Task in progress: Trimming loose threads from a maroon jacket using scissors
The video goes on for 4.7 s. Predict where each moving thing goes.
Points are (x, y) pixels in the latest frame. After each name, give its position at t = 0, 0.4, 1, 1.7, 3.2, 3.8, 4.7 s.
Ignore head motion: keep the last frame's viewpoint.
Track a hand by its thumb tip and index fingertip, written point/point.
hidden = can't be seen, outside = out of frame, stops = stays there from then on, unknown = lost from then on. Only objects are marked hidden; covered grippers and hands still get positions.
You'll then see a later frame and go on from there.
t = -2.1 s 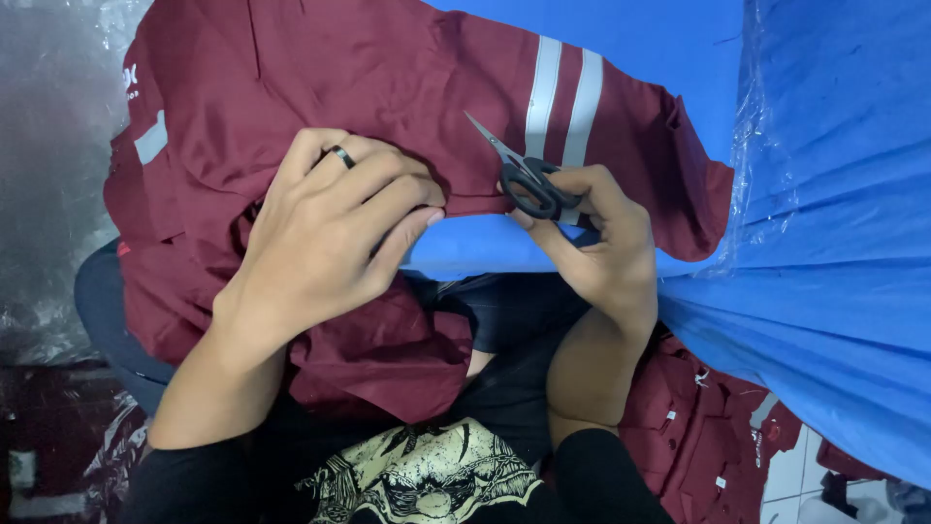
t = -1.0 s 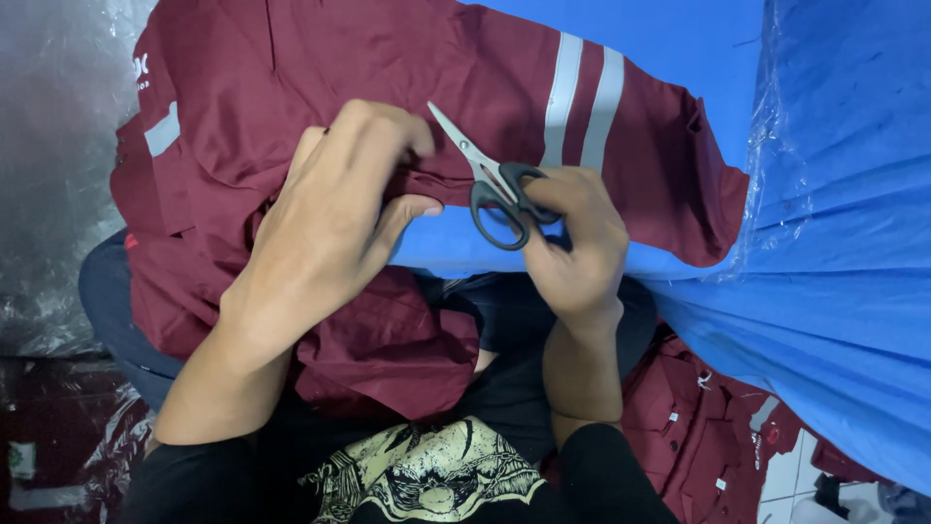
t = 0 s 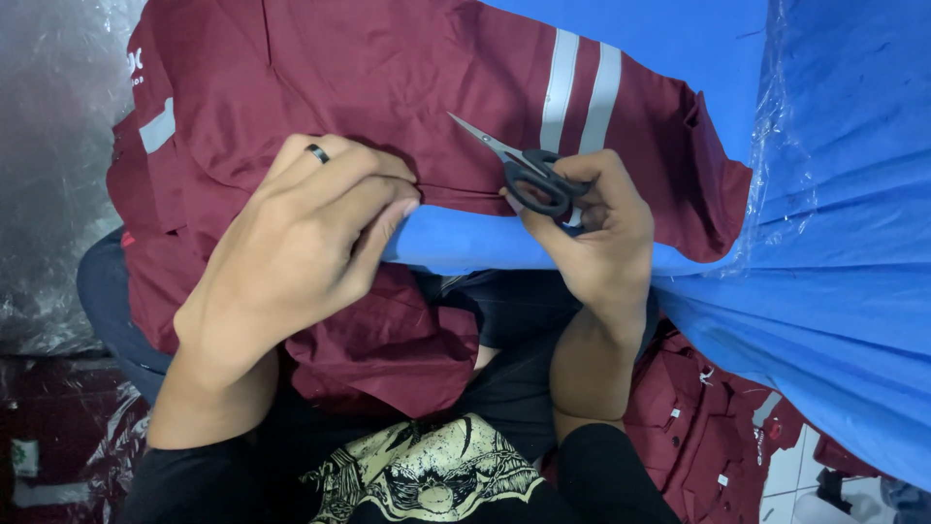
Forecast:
black-handled scissors: (519, 166) (519, 176) (523, 178) (525, 166) (527, 183) (546, 170) (589, 147)
maroon jacket with reflective stripes: (356, 105) (341, 108) (344, 104) (345, 97) (328, 86) (332, 106) (307, 88)
left hand: (413, 200)/(410, 205) (285, 156)/(320, 155) (448, 185)/(448, 194) (446, 172)/(456, 207) (371, 172)/(396, 181) (448, 199)/(498, 191) (505, 200)/(484, 163)
right hand: (506, 203)/(546, 185) (514, 227)/(555, 195) (528, 213)/(556, 194) (527, 205)/(554, 188) (558, 215)/(562, 199) (544, 204)/(572, 187) (585, 181)/(613, 165)

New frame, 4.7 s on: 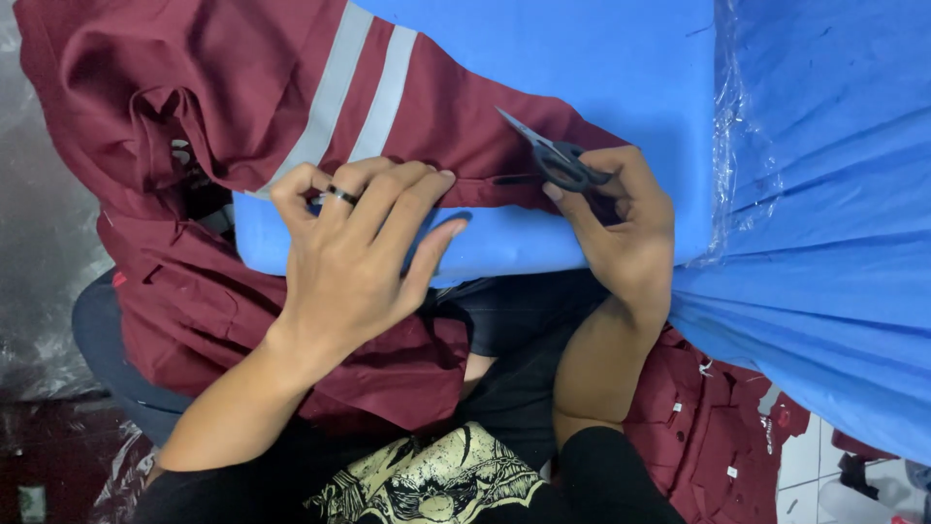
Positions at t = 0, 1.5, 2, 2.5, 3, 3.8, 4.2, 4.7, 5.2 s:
black-handled scissors: (551, 156) (582, 122) (601, 115) stops
maroon jacket with reflective stripes: (269, 124) (277, 106) (278, 124) (270, 138) (269, 141) (264, 149) stops
left hand: (466, 214)/(444, 180) (361, 206)/(383, 231) (452, 269)/(429, 242) (427, 274)/(419, 228) (458, 280)/(401, 268) (439, 242)/(452, 220) (459, 258)/(446, 272) (458, 246)/(459, 233) (463, 241)/(467, 232)
right hand: (552, 188)/(576, 170) (624, 150)/(601, 154) (613, 141)/(622, 152) (454, 290)/(474, 261) (499, 228)/(533, 228) (490, 245)/(490, 225) (462, 270)/(489, 206) (470, 238)/(480, 214) (470, 247)/(482, 240)

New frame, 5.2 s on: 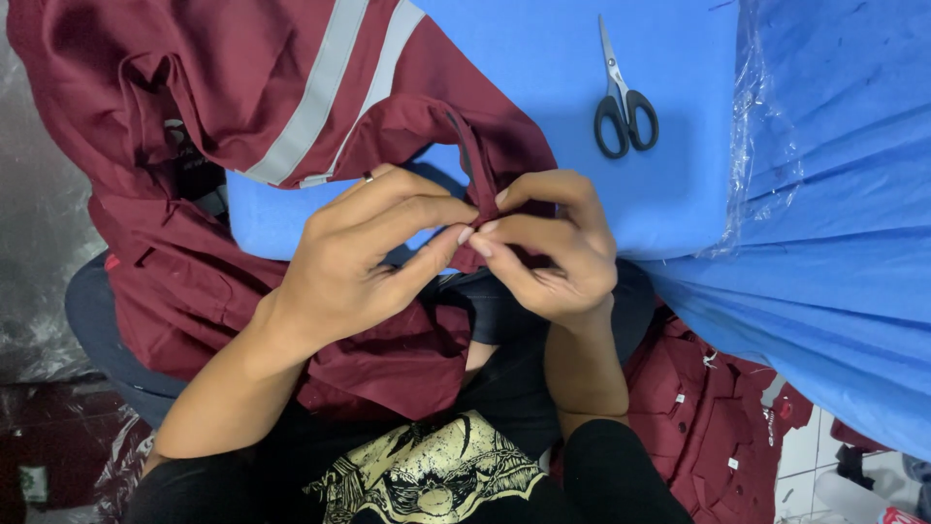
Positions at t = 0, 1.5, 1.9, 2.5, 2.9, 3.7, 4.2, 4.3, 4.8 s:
black-handled scissors: (620, 98) (620, 98) (620, 98) (613, 145) (534, 225) (528, 219) stops
left hand: (469, 227)/(474, 217) (457, 199)/(481, 182) (466, 196)/(466, 204) (459, 202)/(454, 207) (455, 208)/(447, 214) (461, 204)/(451, 217) (455, 205)/(450, 215) stops
right hand: (476, 233)/(489, 225) (478, 207)/(480, 185) (634, 126)/(644, 95) (621, 183)/(637, 154) (537, 250)/(566, 225) (537, 240)/(568, 217) (540, 231)/(573, 210) stops

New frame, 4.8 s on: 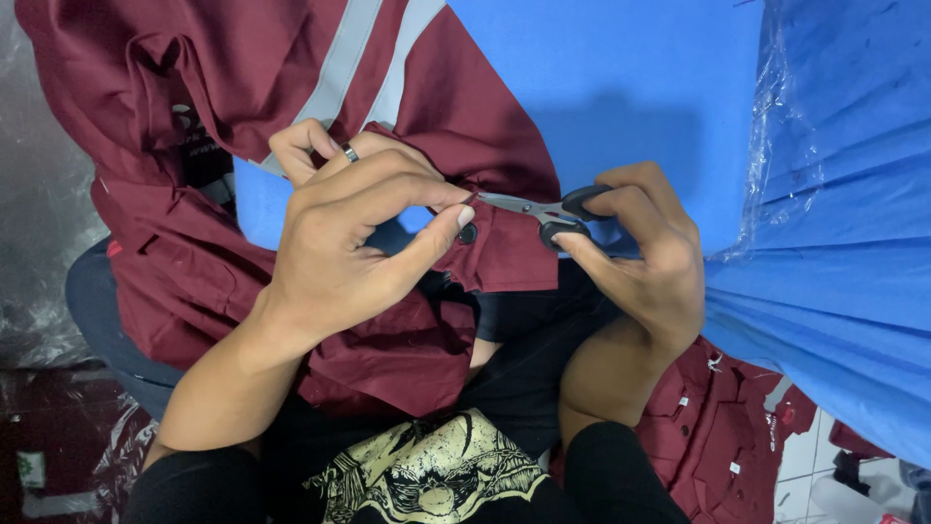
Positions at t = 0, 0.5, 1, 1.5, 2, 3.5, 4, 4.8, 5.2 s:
black-handled scissors: (544, 211) (557, 210) (576, 200) (547, 200) (648, 117) (593, 109) stops
left hand: (469, 201)/(463, 214) (471, 201)/(466, 214) (452, 190)/(454, 185) (499, 248)/(465, 162) (438, 205)/(454, 158) (475, 231)/(454, 222) (469, 223)/(464, 210) (443, 196)/(460, 210) (478, 217)/(463, 203)
right hand: (558, 229)/(591, 212) (564, 232)/(600, 213) (581, 215)/(612, 209) (560, 227)/(594, 206) (644, 141)/(670, 109) (482, 213)/(479, 207) (485, 207)/(497, 204) (476, 220)/(478, 210) (500, 217)/(496, 196)

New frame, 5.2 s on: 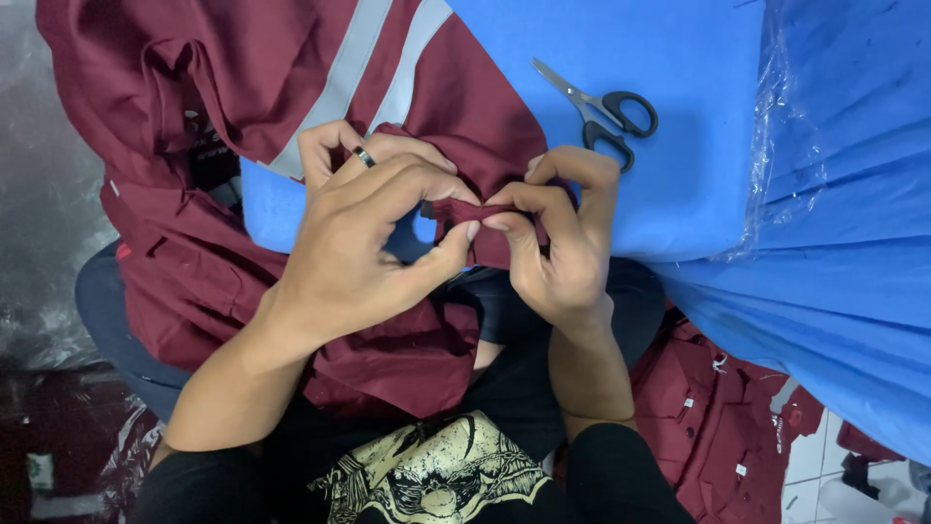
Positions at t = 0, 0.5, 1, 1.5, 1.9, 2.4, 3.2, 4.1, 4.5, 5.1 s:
black-handled scissors: (592, 109) (592, 109) (596, 171) (554, 240) (547, 240) (545, 240) (565, 238) (546, 242) (591, 195) (631, 94)
right hand: (501, 217)/(497, 197) (581, 165)/(570, 154) (614, 199)/(629, 159) (564, 274)/(593, 233) (557, 269)/(586, 231) (557, 263)/(583, 232) (568, 261)/(595, 229) (558, 264)/(585, 234) (592, 213)/(618, 197) (621, 162)/(621, 145)

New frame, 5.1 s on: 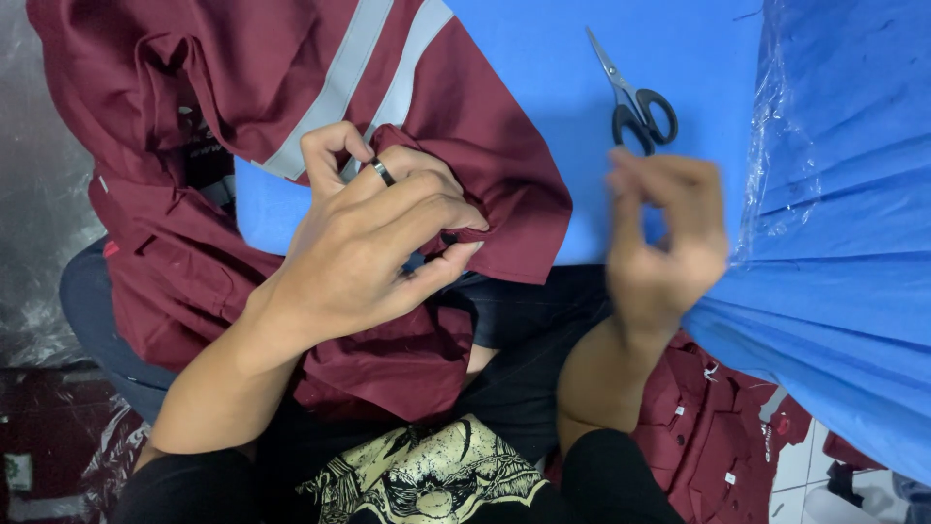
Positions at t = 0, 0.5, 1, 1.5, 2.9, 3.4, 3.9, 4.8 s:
left hand: (480, 226)/(473, 222) (474, 228)/(473, 218) (424, 192)/(436, 185) (393, 190)/(426, 188) (405, 175)/(344, 232) (456, 240)/(436, 127) (460, 224)/(464, 158) (470, 235)/(508, 198)
right hand: (622, 170)/(622, 153) (632, 160)/(636, 159) (536, 217)/(560, 191) (564, 207)/(541, 192) (592, 186)/(566, 238) (602, 158)/(592, 193) (467, 232)/(513, 193) (511, 229)/(514, 221)

